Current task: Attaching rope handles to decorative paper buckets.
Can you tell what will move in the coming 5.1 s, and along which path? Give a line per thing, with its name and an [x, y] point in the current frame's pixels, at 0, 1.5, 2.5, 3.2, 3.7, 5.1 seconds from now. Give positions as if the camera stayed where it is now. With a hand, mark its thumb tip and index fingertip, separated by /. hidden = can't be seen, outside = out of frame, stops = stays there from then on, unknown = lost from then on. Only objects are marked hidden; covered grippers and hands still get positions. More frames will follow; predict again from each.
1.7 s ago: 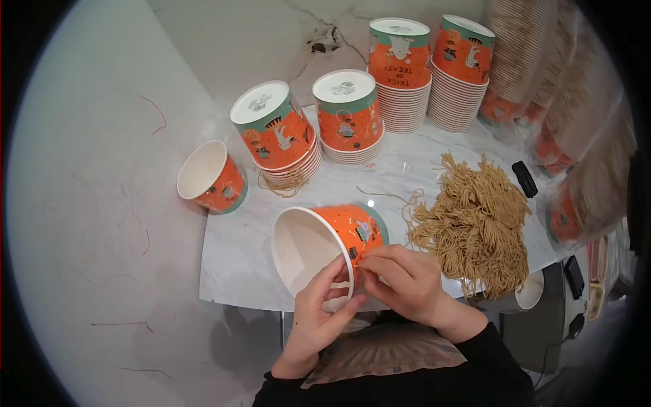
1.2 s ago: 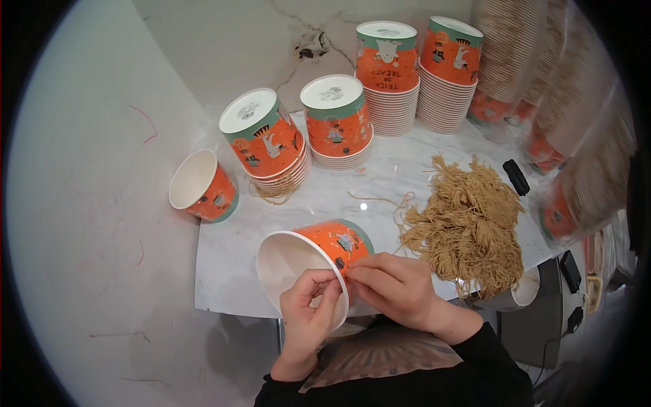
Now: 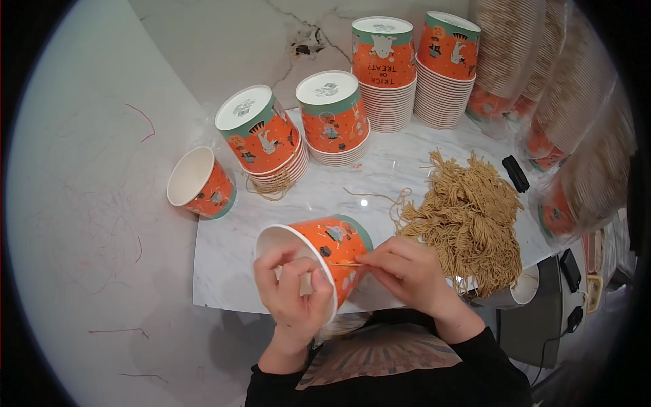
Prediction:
orange Halloween paper bucket: [315, 259] [361, 296] [361, 306] [368, 308] [369, 312] [366, 307]
piece of tan twine: [344, 265] [329, 246] [331, 257] [342, 244] [338, 250] [349, 251]
left hand: [316, 273]/[311, 266] [327, 230]/[333, 239] [321, 248]/[330, 230] [336, 251]/[340, 240] [337, 259]/[342, 253] [340, 248]/[344, 246]
right hand: [373, 272]/[363, 260] [345, 247]/[338, 240] [349, 261]/[344, 255] [360, 245]/[358, 240] [354, 262]/[350, 256] [355, 261]/[358, 252]

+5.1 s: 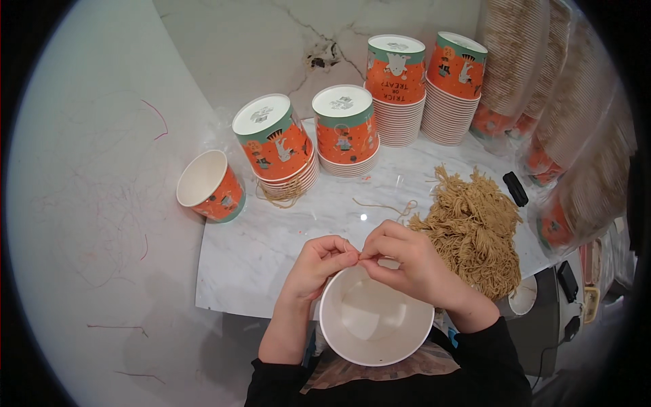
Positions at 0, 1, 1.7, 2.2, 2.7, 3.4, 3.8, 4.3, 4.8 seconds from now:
piece of tan twine: [360, 256] [372, 240] [373, 242] [375, 244] [372, 241] [375, 247] [374, 250] [370, 252] [367, 251]
left hand: [351, 254]/[354, 253] [366, 234]/[364, 227] [369, 237]/[367, 231] [367, 241]/[364, 234] [362, 235]/[353, 220] [365, 251]/[364, 248] [369, 246]/[368, 246] [362, 245]/[362, 247] [357, 247]/[355, 247]
right hand: [367, 266]/[370, 258] [377, 241]/[377, 233] [378, 233]/[378, 227] [379, 240]/[376, 235] [377, 239]/[374, 240] [377, 239]/[372, 240] [374, 244]/[372, 243] [371, 256]/[373, 247] [376, 250]/[376, 248]

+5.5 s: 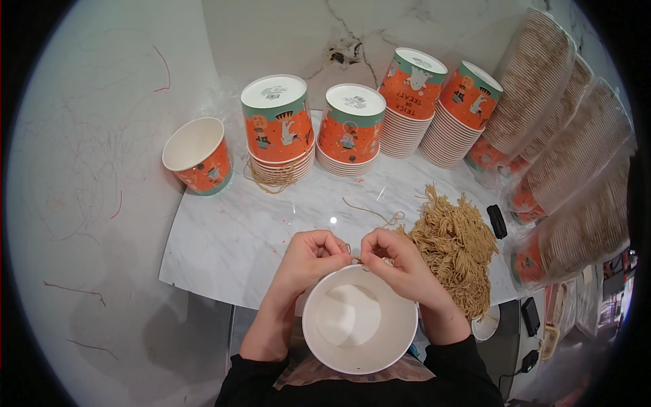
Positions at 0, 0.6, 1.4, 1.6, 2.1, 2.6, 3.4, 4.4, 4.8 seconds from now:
piece of tan twine: [354, 256] [353, 257] [343, 255] [348, 252] [339, 246] [337, 248] [328, 245] [325, 239] [312, 243]
left hand: [349, 257]/[340, 260] [348, 257]/[340, 260] [337, 228]/[336, 221] [336, 228]/[333, 220] [316, 221]/[312, 221] [321, 222]/[318, 221] [312, 216]/[310, 215] [307, 210]/[302, 210] [282, 217]/[277, 227]
right hand: [365, 259]/[366, 257] [365, 264]/[365, 258] [343, 249]/[344, 252] [349, 246]/[349, 251] [360, 263]/[358, 269] [352, 267]/[350, 272] [343, 255]/[342, 265] [340, 250]/[337, 257] [348, 249]/[346, 257]

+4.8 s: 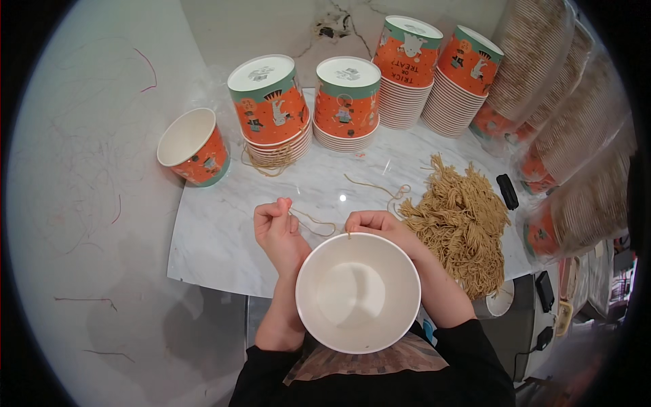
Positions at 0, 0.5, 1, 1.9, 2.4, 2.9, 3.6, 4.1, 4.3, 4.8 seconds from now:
orange Halloween paper bucket: [358, 293] [352, 300] [354, 303] [356, 277] [356, 277] [356, 277] [356, 277] [356, 277] [358, 277] [335, 241]
piece of tan twine: [315, 224] [310, 230] [336, 212] [364, 206] [333, 188] [388, 304] [378, 343] [376, 293] [417, 259] [364, 276]
left hand: [281, 200]/[277, 210] [266, 218]/[261, 233] [334, 199]/[333, 183] [321, 224]/[314, 220] [289, 182]/[283, 178] [371, 319]/[389, 298] [369, 345]/[371, 335] [371, 308]/[366, 291] [364, 355]/[380, 321] [349, 292]/[351, 253]
right hand: [352, 229]/[351, 237] [355, 238]/[352, 243] [342, 186]/[319, 220] [449, 168]/[440, 160] [444, 198]/[443, 184] [390, 317]/[395, 289] [384, 346]/[367, 318] [388, 292]/[389, 283] [428, 261]/[435, 256] [379, 284]/[384, 274]

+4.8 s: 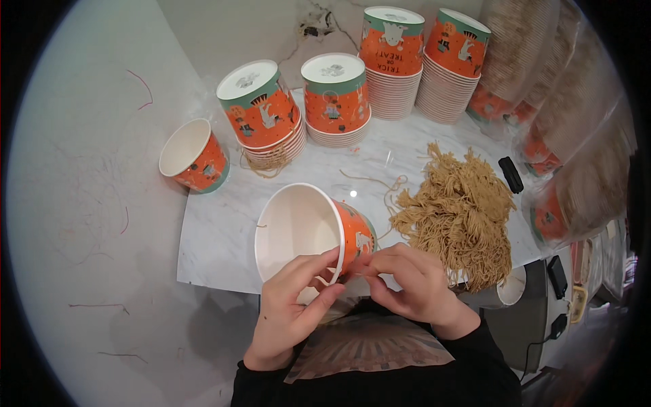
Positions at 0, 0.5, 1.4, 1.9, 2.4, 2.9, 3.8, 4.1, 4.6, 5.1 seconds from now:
orange Halloween paper bucket: [313, 236] [318, 235] [316, 244] [323, 234] [350, 210] [354, 263] [378, 256] [367, 251] [372, 258] [371, 257]
piece of tan twine: [354, 270] [346, 271] [361, 252] [372, 238] [378, 226] [335, 203] [332, 207] [319, 207] [325, 215] [327, 203]
left hand: [340, 287]/[339, 248] [348, 283]/[343, 247] [351, 268]/[350, 252] [351, 255]/[346, 250] [366, 228]/[364, 225] [321, 208]/[319, 206] [319, 210]/[322, 209] [303, 206]/[304, 197] [310, 233]/[307, 223] [322, 225]/[318, 194]
right hand: [372, 278]/[373, 267] [365, 272]/[366, 260] [370, 268]/[366, 252] [386, 242]/[384, 231] [378, 241]/[388, 203] [352, 217]/[349, 208] [347, 215]/[340, 210] [342, 209]/[335, 206] [344, 206]/[340, 196] [338, 204]/[337, 194]

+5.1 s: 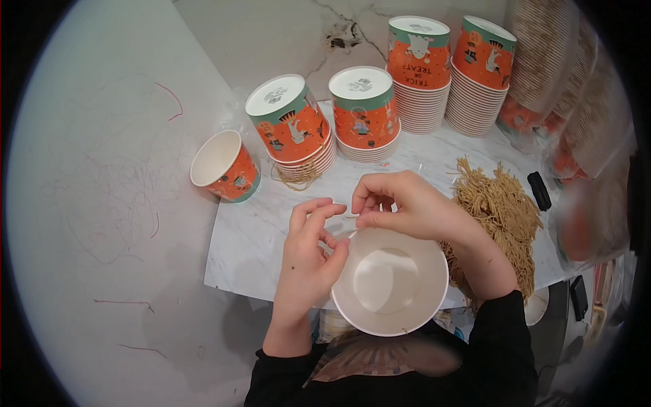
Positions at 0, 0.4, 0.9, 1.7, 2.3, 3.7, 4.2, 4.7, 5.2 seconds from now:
orange Halloween paper bucket: [389, 279] [381, 272] [380, 271] [374, 271] [374, 269] [374, 263] [380, 260] [383, 255] [380, 255]
piece of tan twine: [352, 221] [348, 216] [349, 215] [349, 218] [342, 216] [353, 196] [360, 195] stops
left hand: [346, 242]/[344, 212] [340, 226]/[339, 219] [347, 222]/[343, 219] [341, 217]/[341, 212] [338, 210]/[338, 209] [349, 194]/[352, 187] [357, 192]/[356, 188] [357, 189]/[356, 184] [356, 189]/[354, 183]
right hand: [362, 223]/[362, 213] [361, 213]/[362, 206] [361, 217]/[356, 209] [356, 230]/[361, 213] [353, 219]/[355, 211] [361, 207]/[364, 201] [365, 200]/[365, 194] [365, 190]/[367, 184] [363, 191]/[368, 185]

